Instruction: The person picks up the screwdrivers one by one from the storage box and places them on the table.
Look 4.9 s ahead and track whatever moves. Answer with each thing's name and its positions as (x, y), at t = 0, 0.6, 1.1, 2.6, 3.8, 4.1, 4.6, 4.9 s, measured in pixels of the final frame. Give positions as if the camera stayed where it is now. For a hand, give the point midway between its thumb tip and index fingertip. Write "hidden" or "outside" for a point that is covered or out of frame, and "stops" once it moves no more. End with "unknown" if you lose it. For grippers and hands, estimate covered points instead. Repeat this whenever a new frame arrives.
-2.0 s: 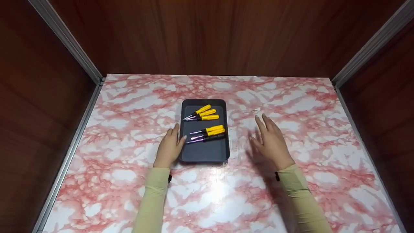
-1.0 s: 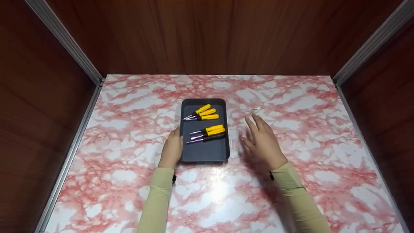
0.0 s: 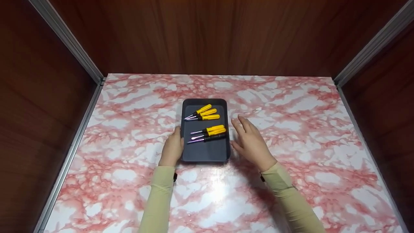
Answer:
right hand: (234, 129) (225, 130) (220, 133) (213, 137) (210, 142) stops

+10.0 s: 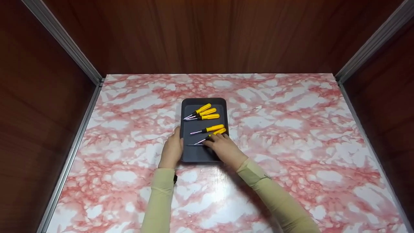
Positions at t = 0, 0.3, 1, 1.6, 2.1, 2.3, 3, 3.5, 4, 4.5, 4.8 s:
black-handled screwdriver: (205, 145) (205, 145) (205, 147) (203, 147) (203, 146) (205, 144) (212, 141) (216, 138) (218, 137) (223, 135) (224, 135)
right hand: (209, 142) (209, 143) (210, 144) (210, 144) (211, 143) (212, 142) (218, 137) (222, 136) (224, 134) (229, 133) (230, 133)

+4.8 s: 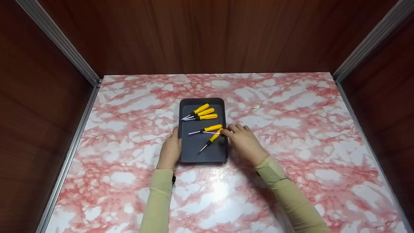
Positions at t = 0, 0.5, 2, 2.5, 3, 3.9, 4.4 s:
black-handled screwdriver: (223, 135) (226, 133) (237, 128) (241, 125) (243, 124) (241, 119) (240, 118)
right hand: (229, 133) (232, 132) (242, 128) (246, 126) (246, 124) (244, 119) (244, 117)

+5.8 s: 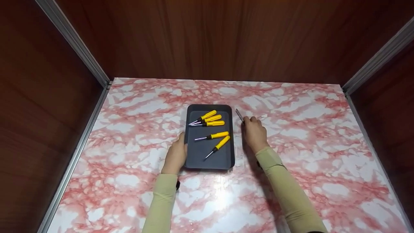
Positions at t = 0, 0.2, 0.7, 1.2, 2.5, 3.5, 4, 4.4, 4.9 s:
right hand: (247, 120) (248, 120) (247, 121) (246, 121) (244, 125) (248, 129) (247, 129) stops

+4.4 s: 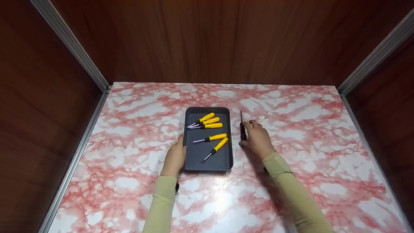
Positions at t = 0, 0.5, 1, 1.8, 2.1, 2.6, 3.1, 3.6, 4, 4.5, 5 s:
right hand: (245, 130) (243, 129) (243, 127) (233, 128) (230, 130) (224, 136) (221, 140) (219, 143) (218, 146) stops

